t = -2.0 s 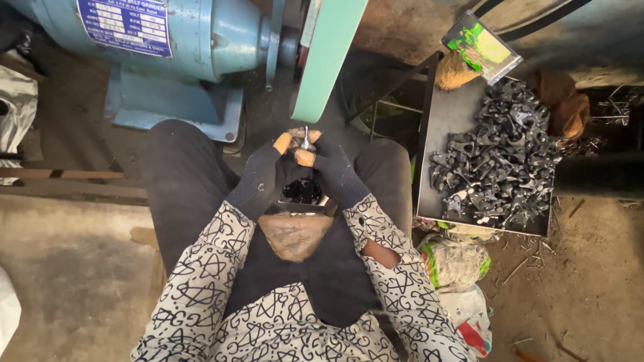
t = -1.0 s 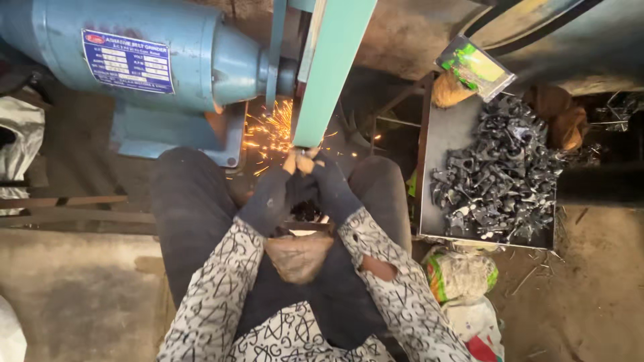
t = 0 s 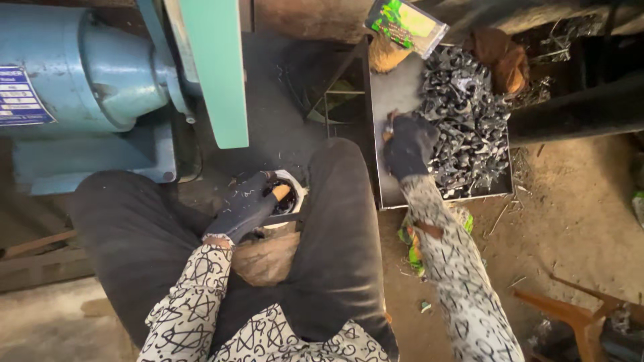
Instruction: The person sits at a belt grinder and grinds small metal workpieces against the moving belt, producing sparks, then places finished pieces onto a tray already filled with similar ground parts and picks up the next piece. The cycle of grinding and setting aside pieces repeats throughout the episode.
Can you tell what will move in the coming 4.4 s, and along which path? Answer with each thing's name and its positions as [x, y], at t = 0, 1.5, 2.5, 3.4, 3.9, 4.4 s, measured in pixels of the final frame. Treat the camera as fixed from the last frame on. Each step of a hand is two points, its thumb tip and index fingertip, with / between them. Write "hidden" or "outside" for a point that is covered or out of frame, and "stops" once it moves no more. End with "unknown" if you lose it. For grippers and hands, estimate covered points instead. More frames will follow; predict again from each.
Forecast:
small metal workpiece: hidden [246, 156] [254, 175] [243, 149] [238, 162] [240, 150]
left hand: [282, 188]/[274, 176] [235, 161]/[239, 154] [250, 156]/[255, 158] [240, 153]/[246, 152] [237, 171]/[233, 167] [224, 154]/[240, 150]
right hand: [388, 126]/[391, 117] [249, 158]/[250, 157] [255, 166]/[255, 174] [245, 155]/[239, 156] [247, 181]/[240, 153] [238, 163]/[228, 150]

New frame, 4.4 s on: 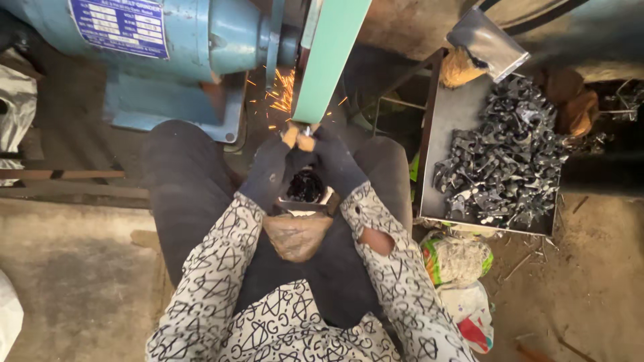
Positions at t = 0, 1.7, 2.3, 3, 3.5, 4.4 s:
small metal workpiece: [306, 130] hidden hidden hidden hidden [469, 102]
left hand: [292, 130]/[306, 130] [330, 174]/[321, 153] [429, 197]/[420, 187] [511, 105]/[505, 99] [510, 113]/[512, 107] [365, 174]/[372, 173]
right hand: [302, 141]/[293, 128] [434, 129]/[447, 113] [441, 136]/[444, 126] [435, 130]/[441, 121] [432, 129]/[439, 121] [423, 129]/[432, 120]

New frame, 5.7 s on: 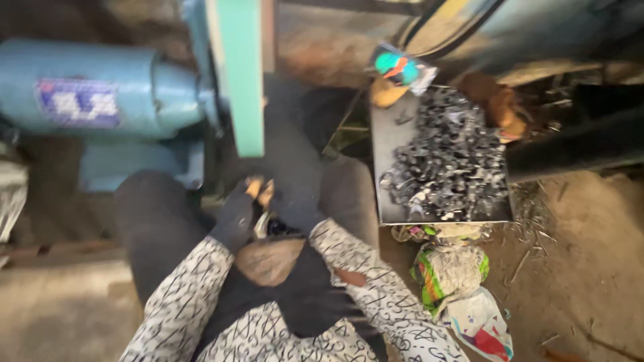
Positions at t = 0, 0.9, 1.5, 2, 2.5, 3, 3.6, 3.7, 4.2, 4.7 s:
small metal workpiece: [261, 184] [270, 158] [248, 167] [243, 166] [266, 187] [269, 163] [258, 164] [261, 164] [258, 176] [259, 165]
left hand: [261, 171]/[270, 172] [273, 165]/[273, 168] [241, 171]/[246, 165] [237, 167]/[243, 167] [259, 174]/[258, 174] [270, 165]/[276, 167] [258, 168]/[264, 171] [259, 168]/[266, 169] [258, 184]/[255, 185] [246, 170]/[257, 165]
right hand: [260, 192]/[265, 186] [274, 148]/[275, 139] [250, 172]/[245, 175] [246, 169]/[244, 166] [270, 182]/[268, 189] [274, 171]/[271, 169] [259, 168]/[251, 166] [263, 167]/[257, 169] [262, 192]/[260, 173] [255, 176]/[250, 167]

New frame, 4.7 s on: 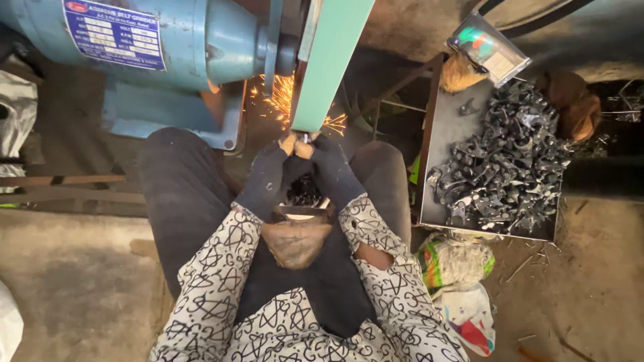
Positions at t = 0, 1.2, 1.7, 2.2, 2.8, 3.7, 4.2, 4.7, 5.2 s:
small metal workpiece: hidden hidden hidden hidden hidden [306, 158] [302, 156] [323, 131] [294, 135]
left hand: [290, 140]/[302, 136] [299, 143]/[297, 143] [326, 181]/[312, 159] [329, 188]/[318, 171] [330, 189]/[320, 173] [307, 163]/[305, 149] [298, 155]/[297, 139] [321, 141]/[322, 139] [288, 140]/[293, 136]
right hand: [299, 149]/[292, 136] [307, 150]/[302, 144] [440, 103]/[463, 95] [478, 86]/[509, 83] [471, 114]/[482, 108] [312, 168]/[322, 155] [304, 156]/[301, 159] [329, 128]/[328, 117] [298, 146]/[294, 142]

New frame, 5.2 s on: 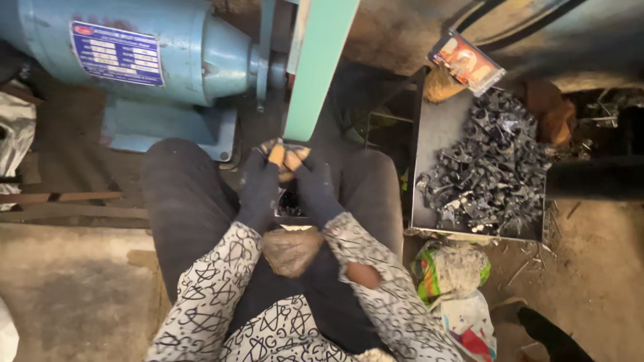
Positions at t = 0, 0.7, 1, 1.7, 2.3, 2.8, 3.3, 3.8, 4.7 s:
small metal workpiece: [287, 146] [298, 166] [305, 148] [300, 147] [298, 160] [299, 157] [298, 148] [296, 150] hidden
left hand: [281, 150]/[285, 147] [288, 155]/[290, 158] [307, 149]/[312, 153] [296, 149]/[300, 146] [299, 173]/[299, 166] [291, 164]/[294, 163] [292, 144]/[313, 142] [288, 159]/[284, 159] [322, 202]/[309, 192]
right hand: [291, 156]/[287, 152] [299, 170]/[300, 165] [311, 160]/[306, 164] [301, 152]/[293, 148] [295, 182]/[290, 157] [290, 182]/[287, 152] [293, 161]/[298, 143] [299, 156]/[295, 151] [426, 160]/[425, 149]

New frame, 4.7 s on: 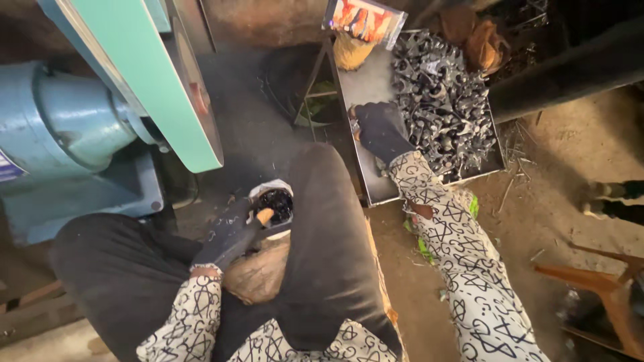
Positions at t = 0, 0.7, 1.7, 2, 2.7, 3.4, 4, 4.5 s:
small metal workpiece: hidden hidden [221, 193] [225, 191] [230, 159] [207, 168] [225, 193] [232, 164]
left hand: [269, 212]/[256, 205] [272, 214]/[262, 202] [208, 185]/[216, 186] [215, 183]/[214, 187] [233, 168]/[237, 169] [197, 172]/[202, 167] [210, 177]/[223, 181] [232, 166]/[241, 168]
right hand: [362, 129]/[357, 118] [354, 101]/[359, 88] [227, 200]/[231, 189] [228, 194]/[235, 181] [239, 153]/[235, 143] [212, 176]/[209, 175] [227, 188]/[230, 179] [239, 172]/[237, 175]

